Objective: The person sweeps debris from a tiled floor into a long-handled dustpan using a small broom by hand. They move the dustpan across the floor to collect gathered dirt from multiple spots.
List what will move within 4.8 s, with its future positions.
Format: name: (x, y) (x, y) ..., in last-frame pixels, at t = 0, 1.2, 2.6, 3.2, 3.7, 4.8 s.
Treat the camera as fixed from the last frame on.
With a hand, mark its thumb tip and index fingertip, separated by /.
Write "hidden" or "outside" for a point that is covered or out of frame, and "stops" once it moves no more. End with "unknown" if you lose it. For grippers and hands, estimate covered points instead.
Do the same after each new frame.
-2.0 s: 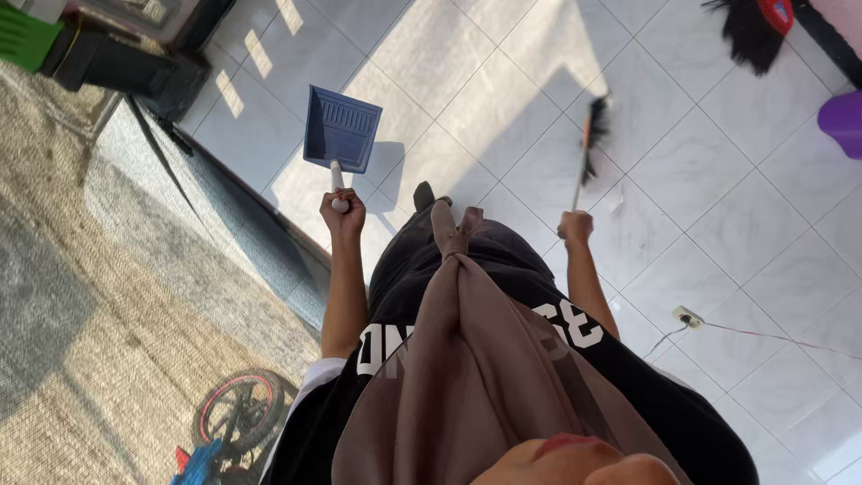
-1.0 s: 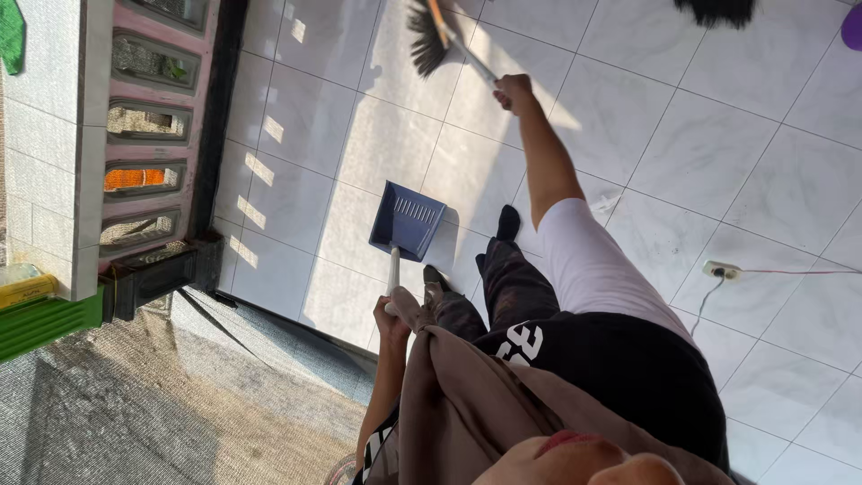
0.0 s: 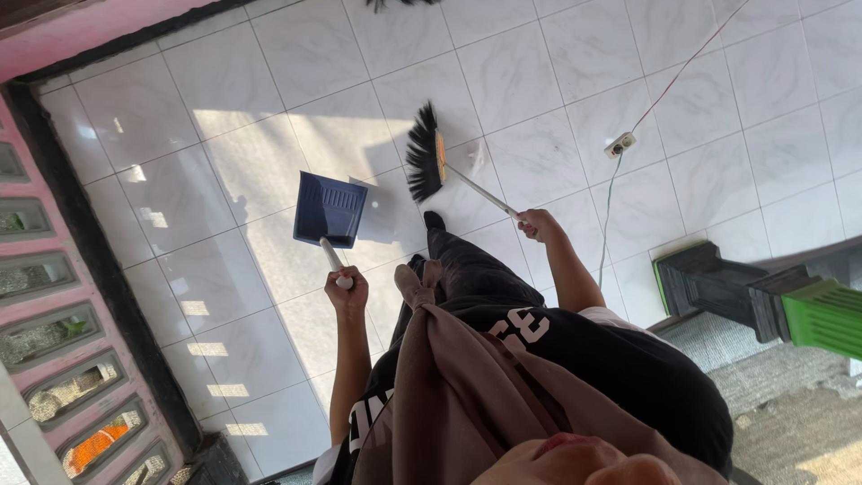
blue long-handled dustpan: (329, 213) (497, 177) (532, 108) (602, 119) (600, 152) (625, 207)
black-bristled broom with orange head and white handle: (438, 158) (616, 133) (630, 29) outside (634, 99) (651, 163)
left hand: (338, 267)/(339, 265) (485, 223)/(483, 221) (551, 153)/(549, 152) (620, 162)/(619, 161) (598, 174)/(595, 177) (625, 240)/(619, 238)
right hand: (515, 212)/(515, 218) (677, 206)/(676, 197) (704, 92)/(701, 94) outside (764, 118)/(749, 109) (841, 158)/(827, 146)

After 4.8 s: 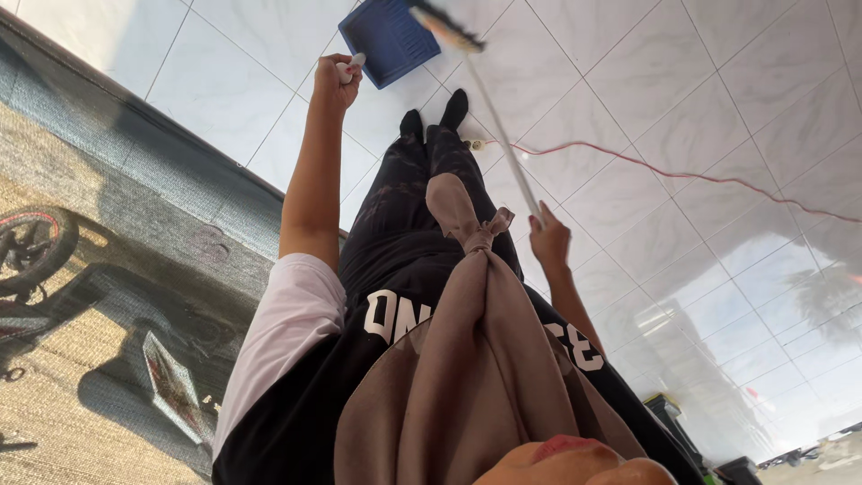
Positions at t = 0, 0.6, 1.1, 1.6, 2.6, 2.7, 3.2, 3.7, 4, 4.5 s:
blue long-handled dustpan: (387, 40) (339, 29) (324, 33) (314, 34) (307, 64) (305, 66) (301, 89) (286, 121) (277, 129) (275, 166)
black-bristled broom with orange head and white handle: (451, 31) (442, 8) outside outside outside outside (377, 25) (383, 39) (307, 122) (389, 64)
crumpled white tissue: outside outside outside outside hidden hidden (314, 106) (303, 139) (294, 146) (287, 183)
left hand: (345, 61)/(347, 59) (310, 42)/(313, 39) (295, 89)/(309, 89) (301, 98)/(309, 96) (277, 88)/(278, 90) (277, 85)/(276, 89) (267, 143)/(281, 143) (255, 158)/(264, 159) (258, 180)/(271, 177) (264, 202)/(274, 199)
right hand: (532, 218)/(541, 203) (496, 140)/(504, 127) (472, 44)/(472, 17) outside (498, 54)/(504, 48) (476, 109)/(481, 93) (527, 173)/(529, 154) (424, 89)/(425, 69) (476, 188)/(473, 171) (480, 163)/(483, 155)

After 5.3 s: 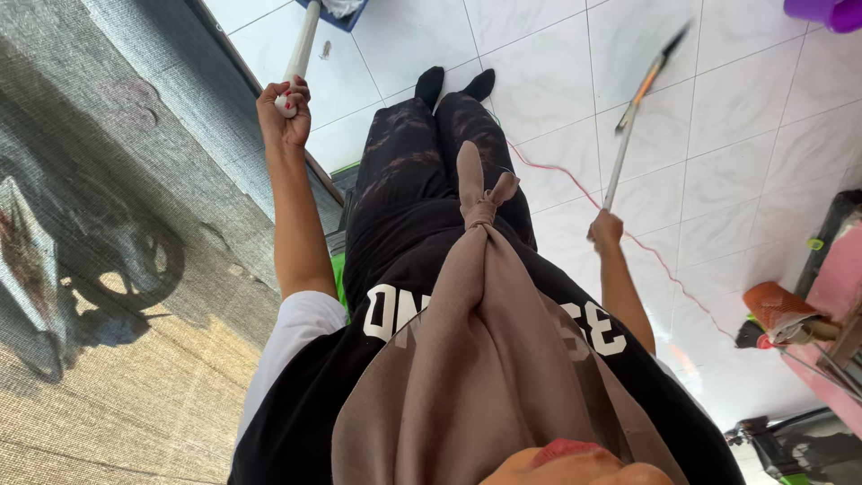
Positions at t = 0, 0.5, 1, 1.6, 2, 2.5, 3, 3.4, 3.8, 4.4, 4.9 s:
blue long-handled dustpan: (330, 11) (294, 20) (223, 86) (191, 143) (249, 91) (342, 55) (329, 41) (231, 76) (203, 95) (245, 69) (304, 73)
black-bristled broom with orange head and white handle: (646, 84) (450, 27) (396, 69) (294, 56) (397, 5) outside outside (388, 29) (303, 144) (526, 3) (339, 61)
crumpled white tissue: (341, 5) hidden hidden hidden (259, 96) (347, 76) (335, 57) hidden hidden hidden (317, 92)
left hand: (285, 84)/(297, 74) (293, 15)/(295, 4) (220, 111)/(224, 77) (208, 197)/(207, 179) (263, 175)/(264, 166) (317, 100)/(321, 97) (288, 114)/(291, 109) (229, 103)/(238, 81) (195, 106)/(193, 88) (254, 152)/(256, 146) (276, 135)/(285, 128)
right hand: (602, 204)/(594, 214) (479, 162)/(480, 168) (456, 131)/(460, 123) (423, 79)/(415, 63) (590, 106)/(593, 88) (542, 124)/(550, 115) (576, 143)/(580, 138) (424, 147)/(424, 157) (382, 170)/(389, 174) (537, 63)/(544, 69) (494, 159)/(500, 154)

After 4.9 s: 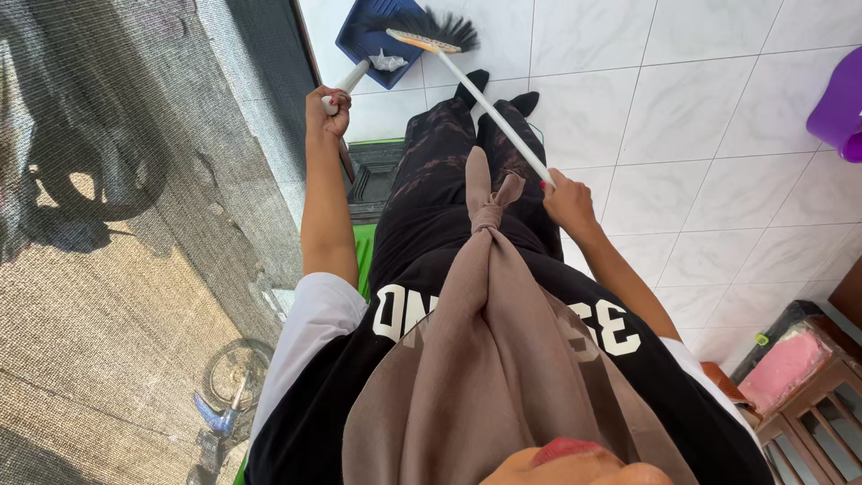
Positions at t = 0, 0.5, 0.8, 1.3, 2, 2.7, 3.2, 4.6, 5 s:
blue long-handled dustpan: (381, 38) (383, 2) outside outside outside outside outside outside outside
black-bristled broom with orange head and white handle: (426, 39) (641, 64) (503, 21) outside (706, 342) (853, 231) (725, 380) outside outside
crumpled white tissue: (388, 61) (398, 1) (476, 34) (618, 94) (861, 196) outside outside outside outside
left hand: (334, 90)/(343, 86) (326, 88)/(329, 82) (346, 42)/(357, 23) (457, 8)/outside (709, 176)/(715, 173) outside/(859, 315) outside outside outside
right hand: (544, 181)/(550, 177) (621, 138)/(617, 150) (503, 172)/(509, 171) (532, 107)/(530, 117) (663, 312)/(662, 309) (714, 275)/(710, 278) (697, 334)/(687, 330) (807, 363)/(804, 354) (816, 380)/(820, 378)

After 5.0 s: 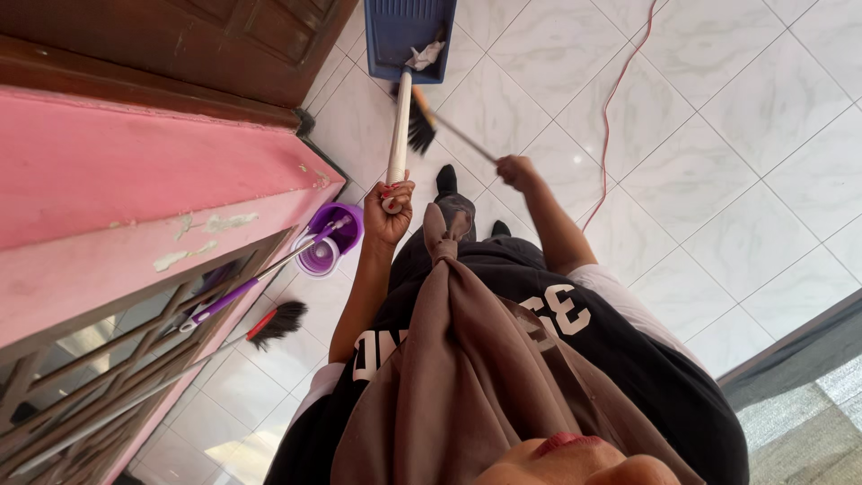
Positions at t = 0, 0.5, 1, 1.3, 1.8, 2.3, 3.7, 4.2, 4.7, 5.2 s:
blue long-handled dustpan: (408, 40) outside outside outside outside outside outside outside (760, 73) (794, 150)
black-bristled broom with orange head and white handle: (422, 110) outside outside outside outside outside (644, 91) (744, 161) (590, 307) (856, 240)
crumpled white tissue: (426, 55) outside outside outside hidden hidden outside stops
left hand: (388, 186)/(408, 169) (388, 93)/(409, 83) outside outside outside outside outside outside (711, 41)/(711, 39) (782, 128)/(785, 125)
right hand: (495, 156)/(490, 159) (544, 119)/(557, 116) (520, 47)/(517, 49) (654, 1)/(654, 6) outside outside (613, 88)/(612, 91) (599, 187)/(601, 191) (561, 269)/(559, 266) (667, 251)/(664, 249)

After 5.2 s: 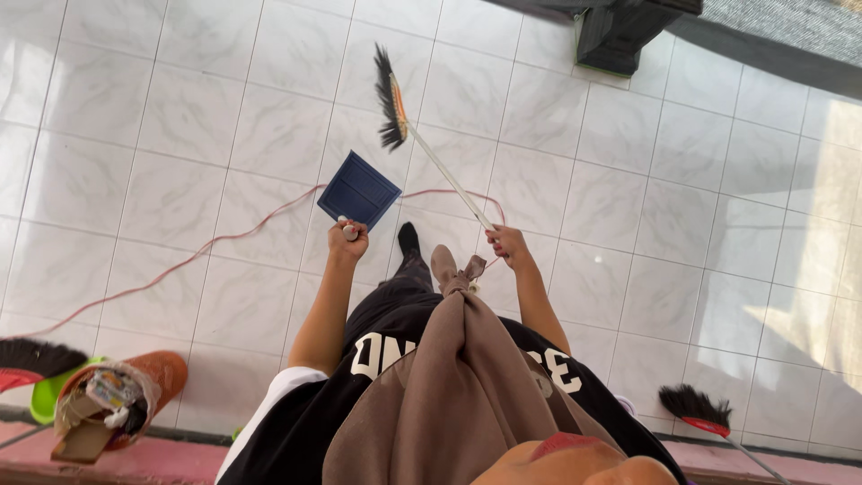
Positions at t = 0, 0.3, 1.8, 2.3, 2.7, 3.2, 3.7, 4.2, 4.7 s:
blue long-handled dustpan: (358, 197) (363, 148) (411, 22) (399, 16) outside outside outside outside (317, 23)
black-bristled broom with orange head and white handle: (396, 105) (536, 81) (498, 12) outside outside outside outside outside outside
left hand: (349, 217)/(347, 218) (349, 166)/(347, 166) (385, 50)/(380, 48) (359, 31)/(352, 28) outside outside (316, 25)/(312, 28) (322, 39)/(326, 40) (407, 25)/(403, 37)
right hand: (484, 229)/(482, 230) (536, 200)/(535, 205) (521, 95)/(523, 99) (588, 10)/(581, 14) outside outside outside outside outside

